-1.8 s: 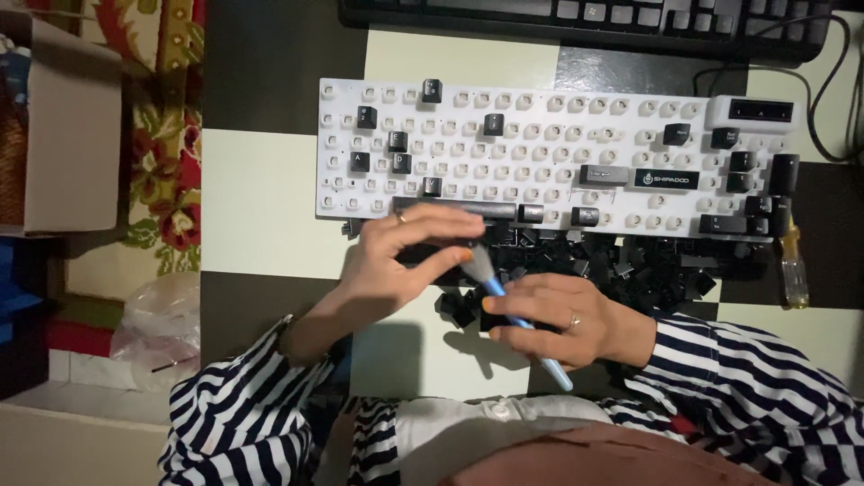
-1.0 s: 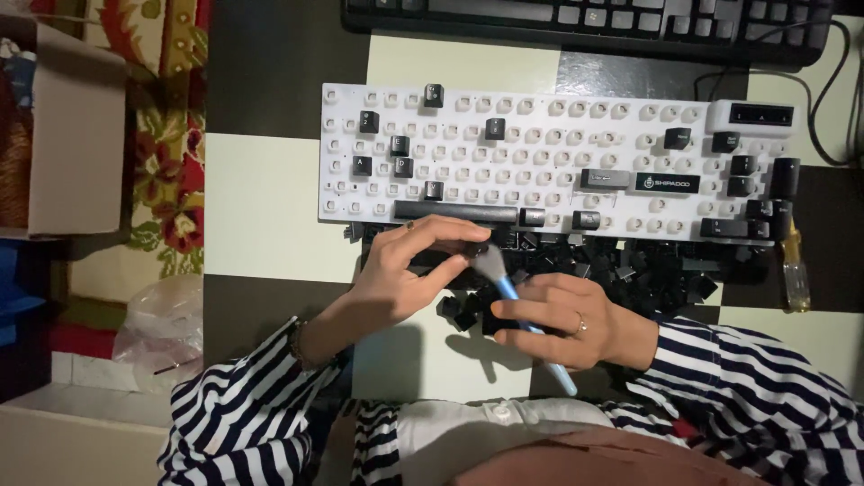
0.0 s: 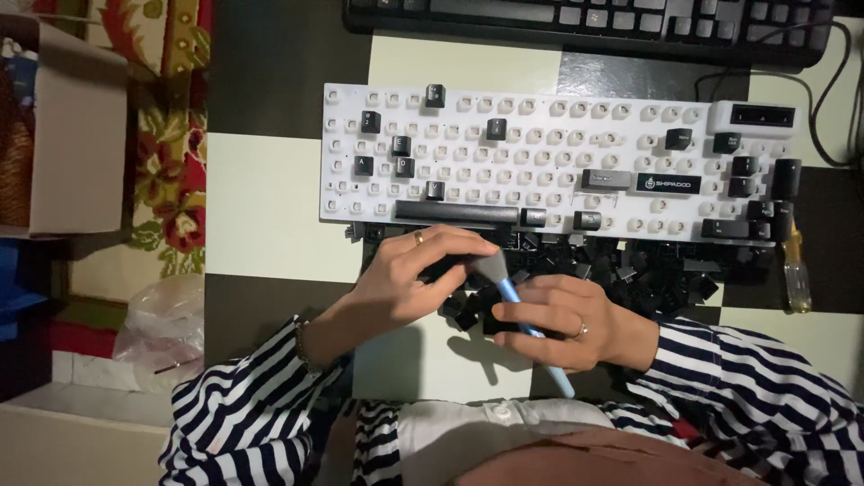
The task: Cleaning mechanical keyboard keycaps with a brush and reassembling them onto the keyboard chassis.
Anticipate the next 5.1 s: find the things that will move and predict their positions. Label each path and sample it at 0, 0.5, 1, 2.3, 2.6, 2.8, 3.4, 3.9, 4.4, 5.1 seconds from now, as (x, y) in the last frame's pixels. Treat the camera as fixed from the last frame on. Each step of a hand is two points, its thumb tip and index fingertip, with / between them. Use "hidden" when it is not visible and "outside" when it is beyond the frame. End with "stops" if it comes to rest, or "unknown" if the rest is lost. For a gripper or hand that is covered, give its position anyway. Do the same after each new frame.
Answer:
left hand: (461, 270)/(485, 248) (461, 269)/(483, 245) (459, 264)/(483, 244) (419, 143)/(409, 126) (422, 140)/(415, 125) (420, 140)/(415, 125) (419, 137)/(425, 120) (417, 138)/(424, 121) (419, 135)/(424, 117) (428, 252)/(438, 241)

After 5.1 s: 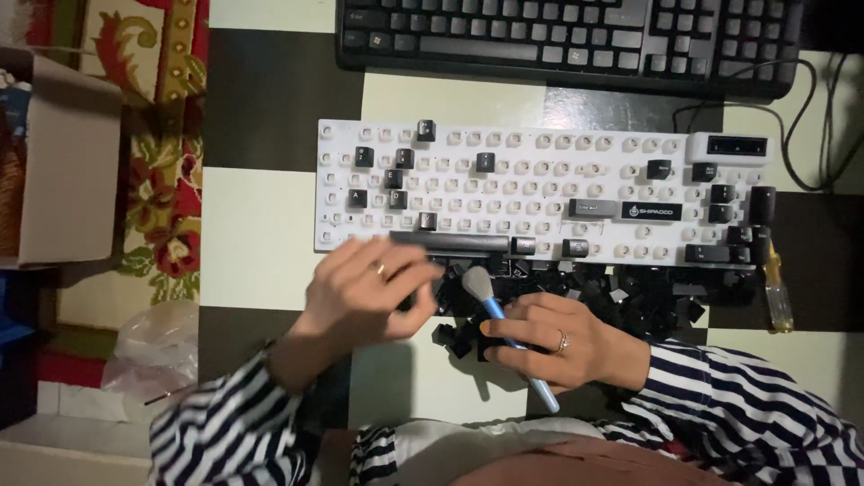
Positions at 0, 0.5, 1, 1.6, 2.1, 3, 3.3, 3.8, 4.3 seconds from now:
left hand: (419, 280)/(429, 270) (423, 309)/(422, 290) (462, 280)/(476, 255) (462, 282)/(451, 260) (451, 281)/(450, 268) (459, 280)/(473, 262) stops

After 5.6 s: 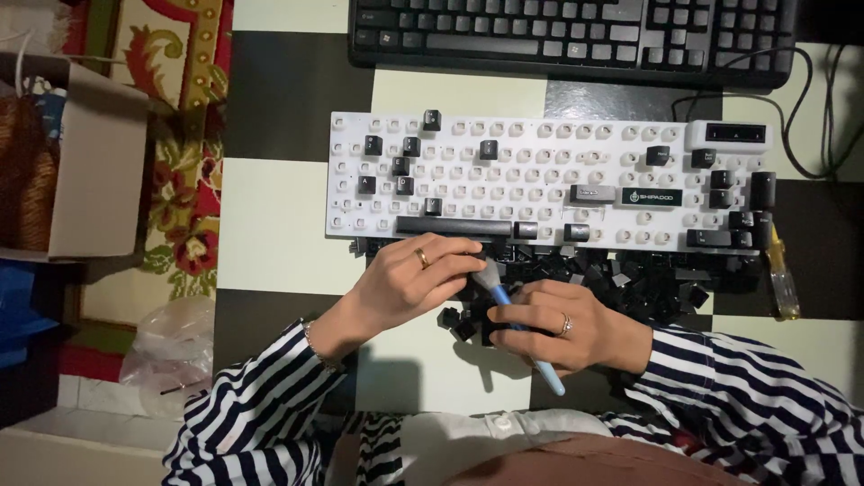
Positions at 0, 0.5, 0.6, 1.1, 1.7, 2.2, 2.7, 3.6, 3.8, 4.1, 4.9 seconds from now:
blue-handled makeup brush: (518, 325) (517, 324) (517, 324) (515, 323) (511, 322) (509, 320) (511, 320) (521, 321) (523, 309) (551, 303) (523, 253)
black U keycap: hidden hidden hidden hidden hidden hidden hidden (466, 248) (465, 247) (464, 249) (456, 218)
left hand: (464, 278)/(474, 262) (463, 276)/(470, 263) (464, 276)/(473, 261) (464, 278)/(477, 259) (464, 276)/(476, 257) (464, 275)/(478, 257) (459, 267)/(476, 248) (463, 260)/(470, 234) (459, 257)/(466, 235) (458, 258)/(465, 236) (455, 236)/(441, 213)
right hand: (514, 345)/(499, 331) (511, 344)/(498, 330) (511, 345)/(499, 330) (507, 343)/(496, 329) (509, 344)/(494, 329) (507, 343)/(491, 326) (512, 346)/(494, 328) (504, 343)/(504, 334) (525, 335)/(506, 321) (553, 329)/(529, 311) (509, 265)/(493, 220)

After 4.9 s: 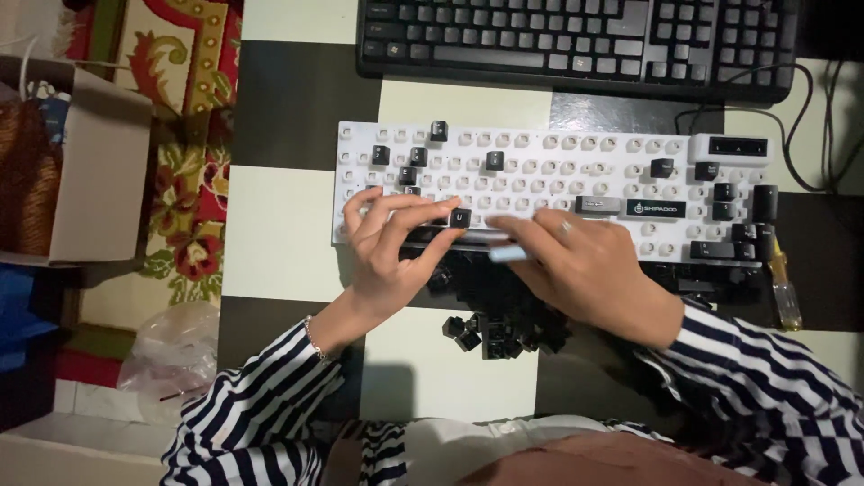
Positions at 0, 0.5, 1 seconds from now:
blue-handled makeup brush: (527, 252) (509, 232) (547, 196)
black U keycap: (460, 217) (466, 216) (505, 177)
left hand: (459, 235)/(446, 212) (464, 234)/(440, 201) (455, 240)/(413, 190)
right hand: (513, 264)/(497, 219) (496, 243)/(477, 203) (530, 208)/(519, 167)

